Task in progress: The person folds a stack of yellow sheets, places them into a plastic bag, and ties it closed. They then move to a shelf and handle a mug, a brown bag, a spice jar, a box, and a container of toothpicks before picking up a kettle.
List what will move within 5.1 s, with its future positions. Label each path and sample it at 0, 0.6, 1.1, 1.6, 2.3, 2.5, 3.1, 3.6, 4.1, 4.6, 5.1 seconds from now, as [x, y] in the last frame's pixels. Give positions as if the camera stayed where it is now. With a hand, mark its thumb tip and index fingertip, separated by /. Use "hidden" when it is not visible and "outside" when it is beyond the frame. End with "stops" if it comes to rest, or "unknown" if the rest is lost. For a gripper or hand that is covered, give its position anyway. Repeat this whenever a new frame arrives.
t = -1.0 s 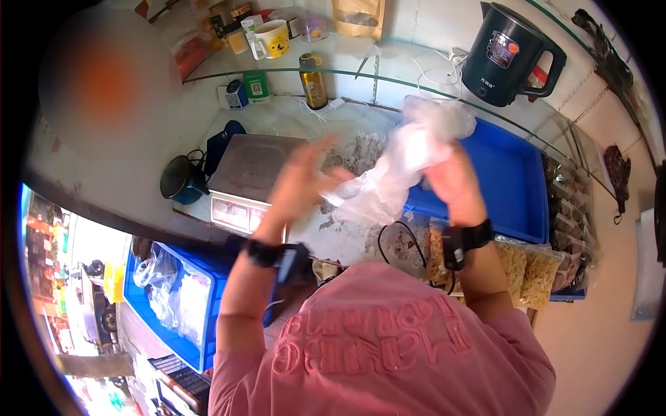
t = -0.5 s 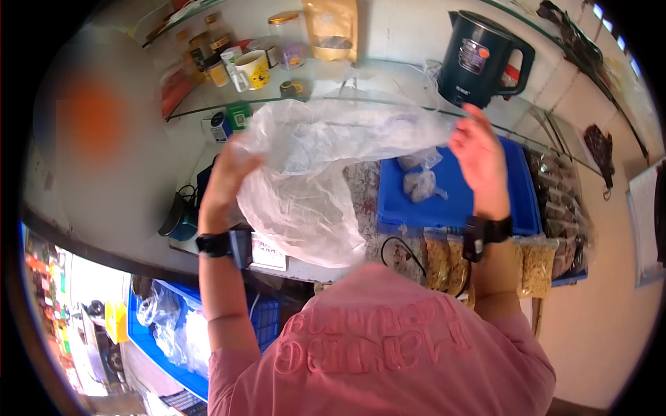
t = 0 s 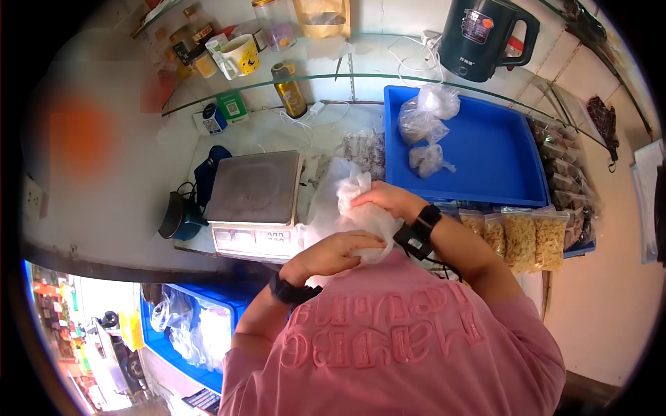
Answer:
white translucent plastic bag: [352, 213] [405, 186] [371, 223] [330, 242] [306, 198] [316, 200] [311, 195] [355, 219] [337, 199] [336, 210] [318, 163]
left hand: [356, 260]/[382, 242] [364, 215]/[347, 186] [352, 212]/[356, 191] [255, 224]/[248, 212] [184, 207]/[188, 179] [224, 190]/[188, 185] [314, 301]/[326, 232] [325, 274]/[371, 263] [350, 247]/[350, 226] [325, 240]/[318, 200] [298, 179]/[274, 173]
right hand: [353, 194]/[345, 191] [454, 159]/[466, 142] [418, 171]/[409, 153] [430, 236]/[415, 229] [426, 237]/[409, 222] [429, 239]/[424, 229] [340, 188]/[328, 165] [332, 248]/[318, 231] [310, 217]/[308, 200] [323, 192]/[320, 172] [331, 171]/[311, 168]

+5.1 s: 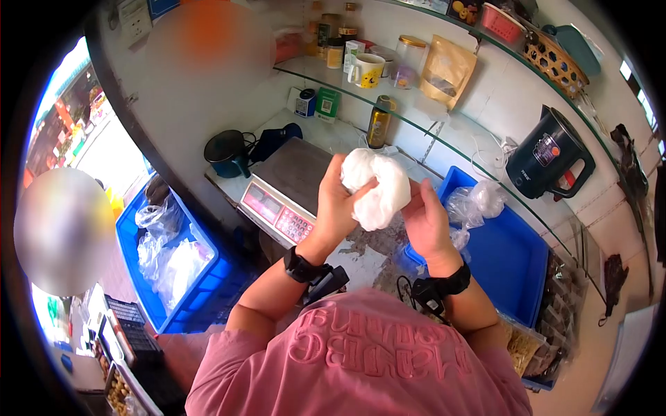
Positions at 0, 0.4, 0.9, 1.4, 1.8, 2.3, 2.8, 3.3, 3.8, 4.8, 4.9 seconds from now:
white translucent plastic bag: [377, 187] [371, 197] [377, 227] [492, 230] [487, 268] stops
spice jar with red lid: [567, 180] [567, 180] [567, 180] [567, 180] [567, 180] [567, 180] [565, 185] [584, 208] [428, 79] [389, 38] [389, 38]
left hand: [378, 177]/[364, 162] [379, 192]/[384, 175] [410, 220]/[417, 216] [371, 204]/[380, 203] [361, 201]/[367, 201] [375, 205]/[379, 205] [379, 214]/[380, 215] [376, 186]/[377, 183] [328, 194]/[333, 188] [300, 182]/[307, 179] [305, 176]/[312, 173]
right hand: [405, 184]/[392, 175] [410, 196]/[411, 174] [439, 238]/[447, 231] [516, 244]/[527, 241] [556, 195]/[559, 191] [574, 198]/[582, 196] [563, 180]/[579, 182] [591, 204]/[605, 204] [423, 72]/[445, 65] [425, 78]/[437, 60] [463, 109]/[472, 93]

